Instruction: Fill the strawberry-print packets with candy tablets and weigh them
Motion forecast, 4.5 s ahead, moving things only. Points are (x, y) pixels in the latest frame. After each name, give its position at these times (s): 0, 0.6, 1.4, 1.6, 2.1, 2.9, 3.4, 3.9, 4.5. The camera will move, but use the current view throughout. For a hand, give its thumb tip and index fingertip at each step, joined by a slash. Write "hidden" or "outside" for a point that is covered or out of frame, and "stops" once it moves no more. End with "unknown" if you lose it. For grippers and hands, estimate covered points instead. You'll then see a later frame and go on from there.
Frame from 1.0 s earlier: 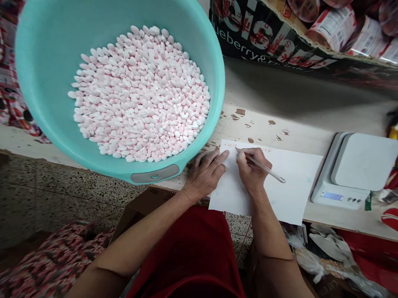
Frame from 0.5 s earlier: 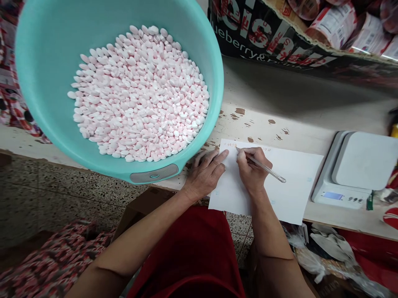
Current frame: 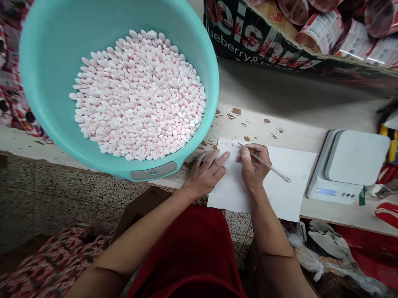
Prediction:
clear ballpoint pen: (264, 162) (262, 163) (262, 163) (262, 164) (263, 164) (245, 166) stops
right hand: (246, 150)/(248, 147) (244, 151)/(245, 152) (245, 151)/(245, 154) (244, 151)/(245, 154) (247, 151)/(247, 156) (229, 155)/(230, 150) (230, 153)/(231, 149) (230, 153)/(231, 149) (228, 151)/(228, 152)

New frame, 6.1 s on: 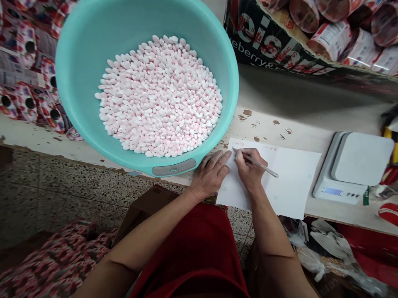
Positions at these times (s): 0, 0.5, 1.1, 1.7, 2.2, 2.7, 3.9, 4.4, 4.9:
clear ballpoint pen: (256, 162) (256, 163) (256, 163) (259, 164) (258, 163) (259, 163) (260, 164) (264, 166) (264, 164)
right hand: (240, 151)/(239, 154) (241, 152)/(239, 154) (240, 152)/(239, 155) (244, 152)/(243, 154) (242, 152)/(241, 155) (243, 153)/(242, 156) (244, 152)/(243, 155) (248, 152)/(248, 155) (248, 152)/(247, 155)

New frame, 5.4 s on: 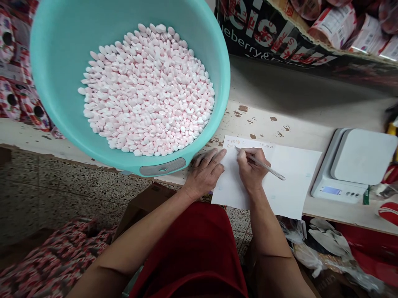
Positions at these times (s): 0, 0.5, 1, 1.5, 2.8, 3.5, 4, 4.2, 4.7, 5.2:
clear ballpoint pen: (260, 163) (259, 164) (260, 163) (265, 165) (254, 167) stops
right hand: (243, 151)/(242, 153) (243, 151)/(243, 154) (244, 150)/(244, 154) (247, 151)/(248, 154) (236, 155)/(236, 156) stops

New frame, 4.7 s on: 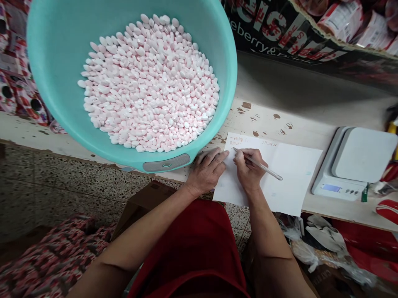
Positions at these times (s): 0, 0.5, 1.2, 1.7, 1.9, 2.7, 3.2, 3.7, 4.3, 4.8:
clear ballpoint pen: (258, 164) (258, 164) (256, 164) (257, 164) (257, 165) (261, 165) (266, 166) (252, 169) stops
right hand: (239, 153)/(240, 154) (240, 153)/(240, 154) (239, 153)/(239, 155) (240, 154)/(239, 156) (239, 154)/(239, 156) (244, 152)/(243, 155) (246, 155)/(248, 152) (235, 158)/(236, 157) stops

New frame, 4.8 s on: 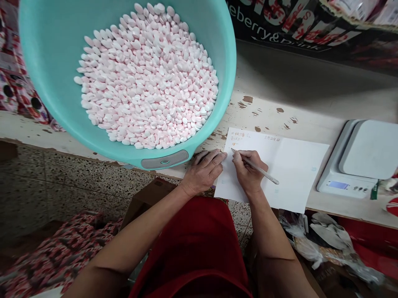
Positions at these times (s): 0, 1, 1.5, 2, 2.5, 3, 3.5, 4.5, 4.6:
clear ballpoint pen: (255, 166) (258, 167) (258, 166) (261, 168) (261, 167) (262, 167) (271, 162) (296, 182) (302, 181)
left hand: (218, 169)/(222, 167) (218, 168)/(222, 167) (218, 168)/(222, 167) (218, 168)/(221, 167) (218, 168)/(221, 167) (218, 168)/(222, 167) (217, 168)/(221, 168) (261, 176)/(256, 172) (267, 175)/(260, 166)
right hand: (237, 155)/(238, 154) (238, 155)/(239, 155) (239, 154)/(240, 156) (242, 154)/(243, 156) (242, 154)/(244, 155) (243, 154)/(244, 156) (252, 152)/(252, 157) (287, 169)/(280, 164) (294, 170)/(286, 165)

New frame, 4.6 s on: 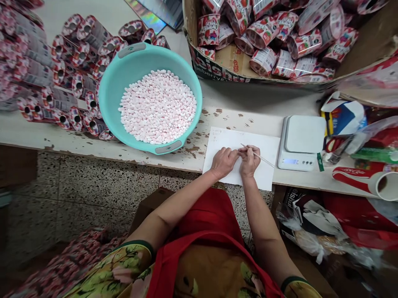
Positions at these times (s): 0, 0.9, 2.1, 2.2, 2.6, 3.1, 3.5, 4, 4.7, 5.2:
clear ballpoint pen: (257, 156) (256, 147) (252, 149) (252, 150) (252, 150) (251, 150) (252, 149) (251, 145) stops
left hand: (237, 157)/(235, 153) (232, 159)/(238, 151) (232, 150)/(234, 141) stops
right hand: (250, 148)/(248, 148) (246, 140)/(247, 140) (243, 141)/(245, 140) (243, 141)/(245, 140) (242, 141)/(244, 139) (243, 141)/(244, 139) (243, 141)/(244, 139) (240, 137)/(242, 137) stops

